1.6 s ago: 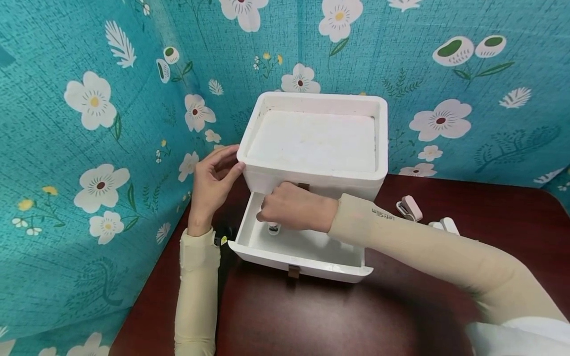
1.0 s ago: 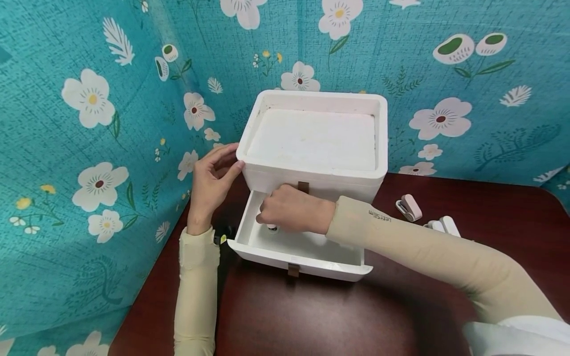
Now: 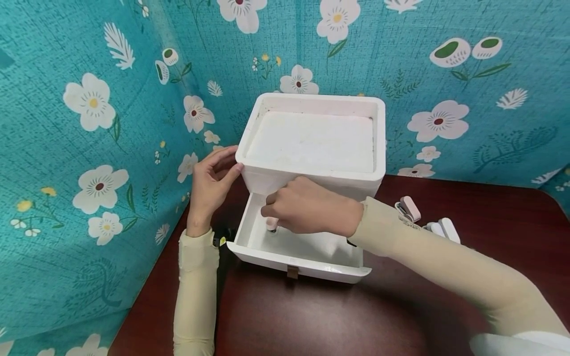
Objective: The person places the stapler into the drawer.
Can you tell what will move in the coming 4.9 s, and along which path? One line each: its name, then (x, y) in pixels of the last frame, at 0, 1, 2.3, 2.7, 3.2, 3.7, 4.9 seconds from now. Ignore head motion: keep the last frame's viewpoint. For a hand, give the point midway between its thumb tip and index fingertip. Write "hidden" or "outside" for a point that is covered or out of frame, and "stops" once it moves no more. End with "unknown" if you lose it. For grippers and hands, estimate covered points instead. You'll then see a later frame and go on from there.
right hand: (279, 221) (324, 199) (398, 183) (406, 184) (411, 184) (412, 191) (413, 200)

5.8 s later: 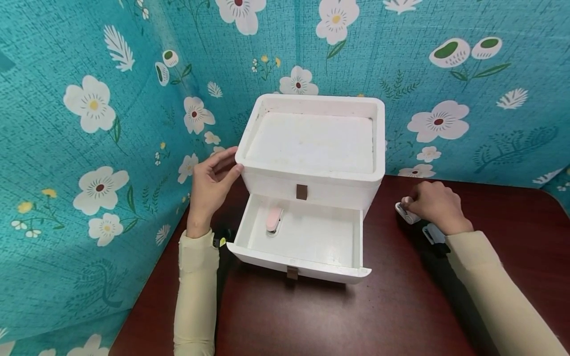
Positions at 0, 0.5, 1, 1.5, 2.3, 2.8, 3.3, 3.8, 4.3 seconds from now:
small pink stapler: (407, 210) (410, 206) (408, 201) (405, 204) (395, 213) (381, 214) (357, 217) (342, 225) (320, 228)
right hand: (414, 205) (416, 200) (416, 197) (415, 199) (405, 206) (388, 209) (368, 216) (351, 226) (334, 221)

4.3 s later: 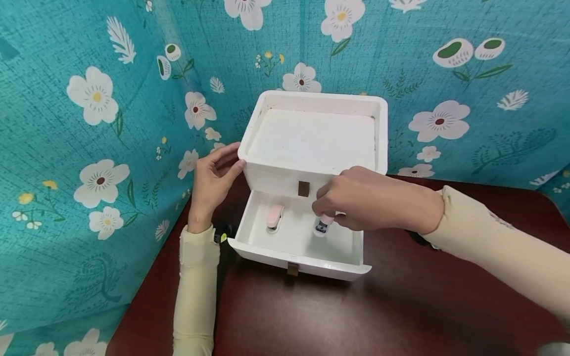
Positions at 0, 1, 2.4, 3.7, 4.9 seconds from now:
small pink stapler: (323, 224) (300, 226) (294, 230) (296, 222) (296, 222)
left hand: (247, 152) (247, 152) (247, 152) (245, 155) (249, 201)
right hand: (337, 218) (310, 216) (300, 221) (311, 223) (360, 251)

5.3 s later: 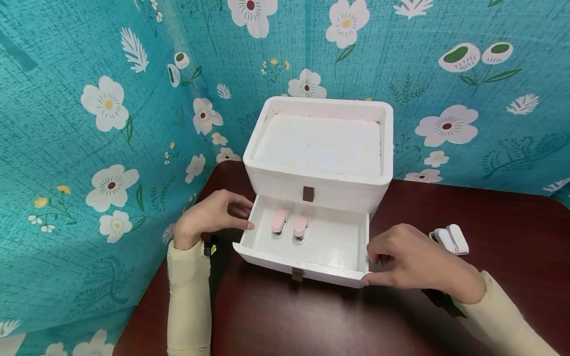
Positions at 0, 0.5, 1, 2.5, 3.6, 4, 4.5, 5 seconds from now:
white drawer with brown tab: (305, 248) (305, 247) (308, 240) (311, 219) (311, 211) stops
left hand: (258, 218) (260, 215) (257, 222) (261, 205) (264, 194) (262, 186) (255, 168) (252, 159)
right hand: (373, 279) (376, 279) (376, 265) (374, 232) (376, 220) (370, 226) (357, 235) (339, 239)

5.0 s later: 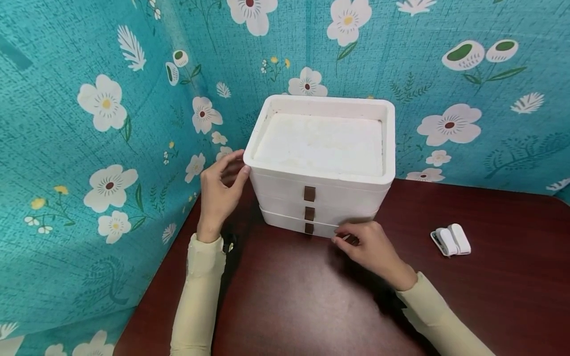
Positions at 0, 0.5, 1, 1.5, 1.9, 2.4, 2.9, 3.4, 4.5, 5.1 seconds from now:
white drawer with brown tab: (311, 227) (311, 227) (311, 227) (310, 229) (309, 229) (310, 233) (308, 247) (307, 254) stops
right hand: (339, 239) (328, 236) (317, 238) (314, 239) (312, 236) (312, 256) (308, 283) (306, 297) (342, 253) (393, 222)

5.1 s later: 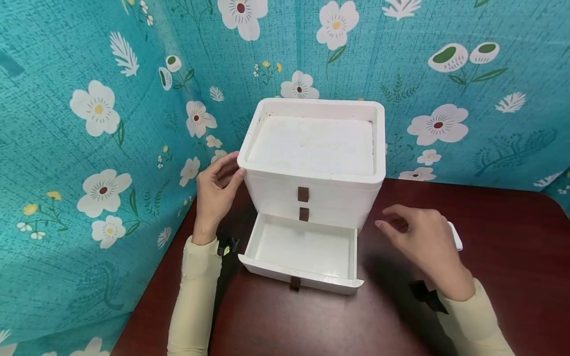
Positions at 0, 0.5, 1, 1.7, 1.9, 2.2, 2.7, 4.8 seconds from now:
small white stapler: (435, 239) (435, 239) (435, 239) (435, 239) (435, 240) (434, 240) (432, 241) (410, 222)
right hand: (385, 220) (410, 213) (429, 213) (442, 222) (441, 224) (442, 226) (438, 234) (416, 220)

